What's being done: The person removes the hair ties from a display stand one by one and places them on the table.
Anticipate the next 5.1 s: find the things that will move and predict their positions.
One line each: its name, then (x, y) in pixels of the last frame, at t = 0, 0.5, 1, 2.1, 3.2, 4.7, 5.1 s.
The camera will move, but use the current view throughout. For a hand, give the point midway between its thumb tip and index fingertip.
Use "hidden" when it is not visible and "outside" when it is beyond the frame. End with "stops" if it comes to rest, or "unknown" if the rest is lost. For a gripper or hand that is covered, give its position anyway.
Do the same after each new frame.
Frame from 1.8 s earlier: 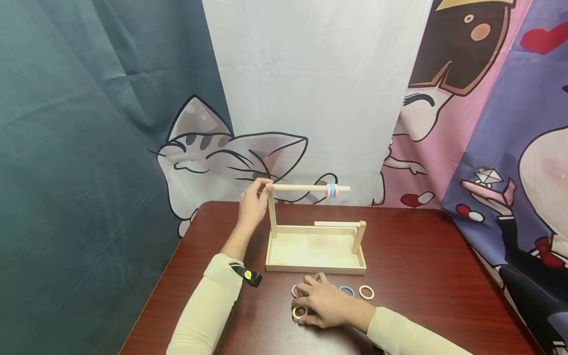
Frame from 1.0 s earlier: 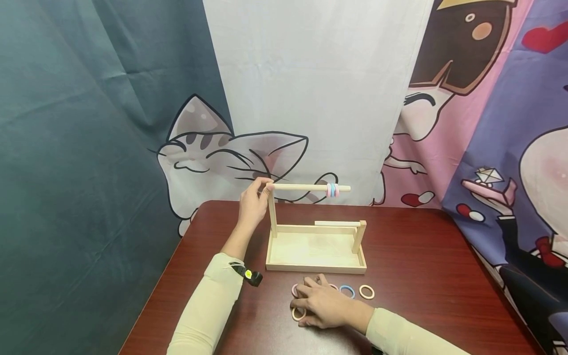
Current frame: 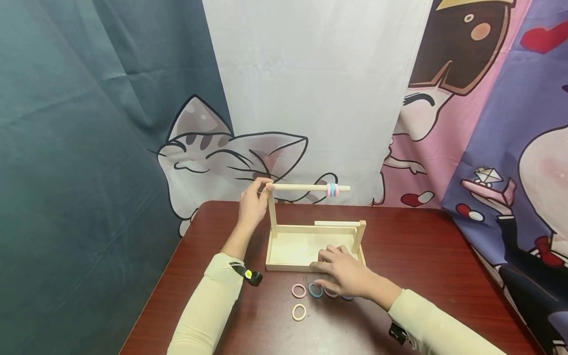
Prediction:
pink hair tie: (336, 190) (336, 190) (336, 190) (336, 190) (337, 191) (355, 195) (354, 200)
right hand: (311, 279) (325, 247) (336, 227) (348, 202) (334, 191) (354, 197) (352, 203)

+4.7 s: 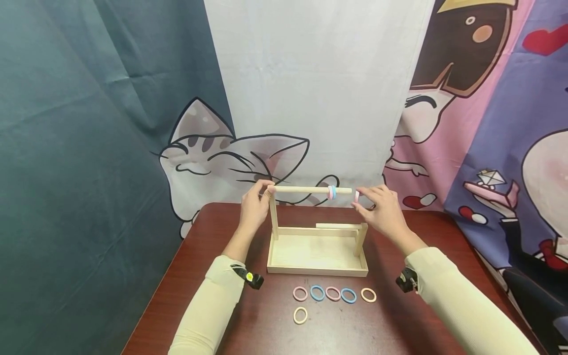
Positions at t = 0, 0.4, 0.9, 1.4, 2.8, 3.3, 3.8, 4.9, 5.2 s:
pink hair tie: (357, 197) (356, 202) (353, 213) (349, 223) (328, 271) (320, 295) (318, 310) stops
right hand: (355, 199) (353, 205) (350, 214) (345, 226) (324, 275) (316, 300) (313, 317) (314, 304) (322, 280)

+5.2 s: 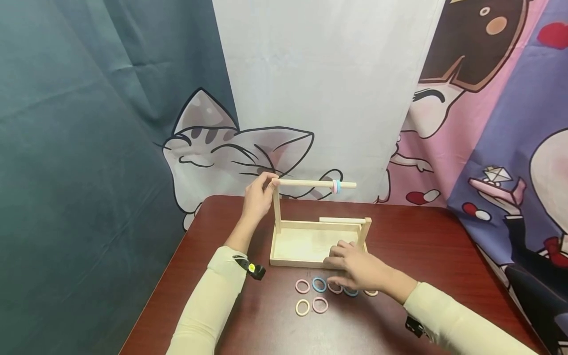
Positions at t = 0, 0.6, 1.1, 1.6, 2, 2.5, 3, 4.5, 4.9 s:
blue hair tie: (338, 186) (338, 186) (338, 186) (338, 186) (338, 186) (337, 187) (343, 186) (362, 194) (361, 206)
right hand: (325, 274) (344, 230) (353, 210) (357, 193) (343, 190) (335, 187) (341, 186) (360, 194) (359, 207)

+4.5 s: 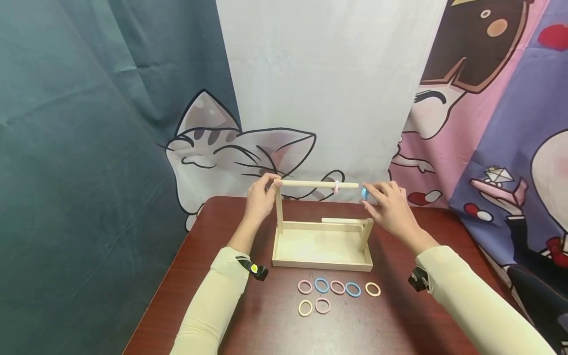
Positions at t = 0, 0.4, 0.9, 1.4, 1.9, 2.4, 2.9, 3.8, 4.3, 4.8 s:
blue hair tie: (365, 194) (363, 207) (357, 226) (350, 240) (345, 259) (340, 278) (338, 292) (335, 303) stops
right hand: (363, 194) (361, 207) (353, 226) (346, 243) (339, 262) (337, 281) (334, 296) (331, 307) (330, 307) (337, 273)

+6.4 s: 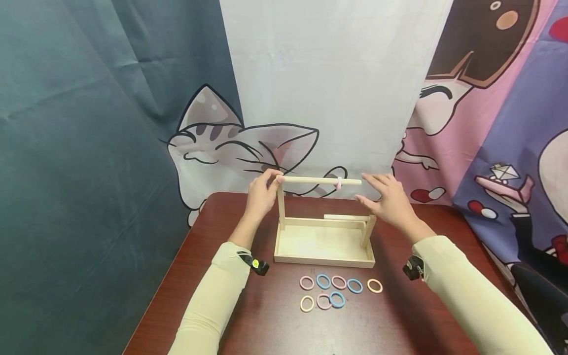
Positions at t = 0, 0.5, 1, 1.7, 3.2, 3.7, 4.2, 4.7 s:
pink hair tie: (339, 183) (339, 183) (339, 183) (355, 183) (370, 212) (365, 239) (362, 261) (356, 285)
right hand: (359, 187) (343, 188) (338, 185) (353, 183) (369, 215) (362, 241) (358, 263) (355, 287)

